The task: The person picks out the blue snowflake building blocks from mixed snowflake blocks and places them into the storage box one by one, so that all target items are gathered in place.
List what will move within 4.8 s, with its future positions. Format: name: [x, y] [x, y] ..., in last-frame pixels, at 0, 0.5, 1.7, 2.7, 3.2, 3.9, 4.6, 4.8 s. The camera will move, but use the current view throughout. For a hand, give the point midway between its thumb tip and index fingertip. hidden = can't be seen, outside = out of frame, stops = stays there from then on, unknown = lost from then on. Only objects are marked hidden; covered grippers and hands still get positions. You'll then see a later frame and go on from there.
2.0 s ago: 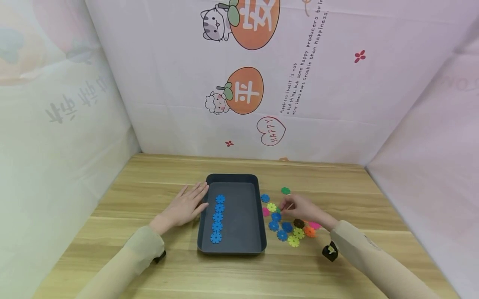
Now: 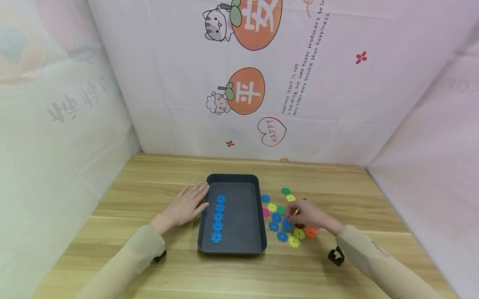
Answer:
blue snowflake block: [287, 224] [271, 215] [237, 235] stops
right hand: [291, 219] [277, 211] [243, 230] [261, 218] [283, 227] [287, 235] stops

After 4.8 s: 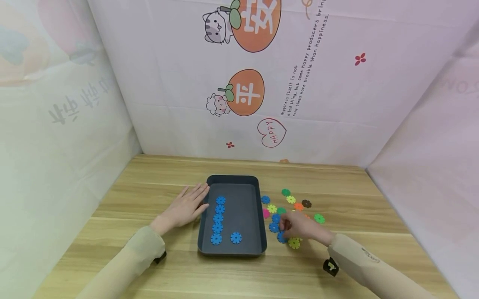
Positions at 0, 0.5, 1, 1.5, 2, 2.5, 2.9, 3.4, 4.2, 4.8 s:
blue snowflake block: [282, 237] [281, 229] [262, 216] [241, 222] [237, 225] stops
right hand: [287, 234] [286, 223] [268, 211] [248, 216] [243, 220] [241, 220] [241, 221] [242, 221] [268, 210] [283, 218]

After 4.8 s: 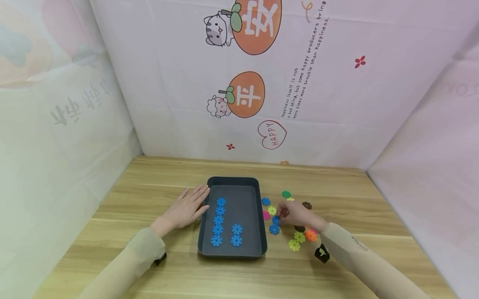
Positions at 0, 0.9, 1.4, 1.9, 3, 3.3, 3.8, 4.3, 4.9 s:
blue snowflake block: [276, 220] [277, 221] [279, 221] [269, 205] [240, 217] [239, 218] stops
right hand: [284, 220] [284, 222] [286, 217] [276, 202] [245, 213] [244, 213] [243, 214] [244, 211] [268, 209]

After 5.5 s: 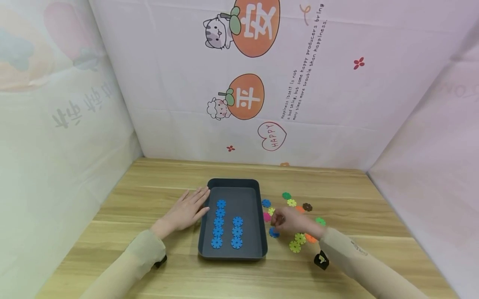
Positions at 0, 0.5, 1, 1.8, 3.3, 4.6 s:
blue snowflake block: [274, 233] [273, 231] [274, 232] [270, 207] [240, 212] [237, 213]
right hand: [278, 228] [278, 232] [280, 228] [276, 203] [245, 206] [250, 194]

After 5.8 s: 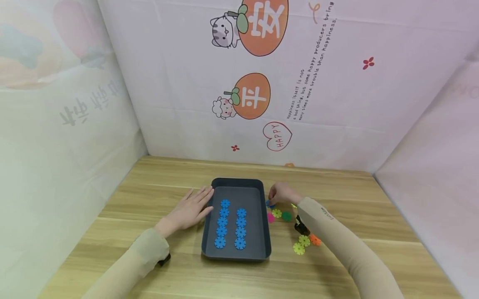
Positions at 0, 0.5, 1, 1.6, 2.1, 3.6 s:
blue snowflake block: [269, 203] [269, 202] [272, 199] [260, 190] [249, 200] [241, 204]
right hand: [275, 203] [275, 204] [278, 194] [268, 187] [255, 196] [248, 199]

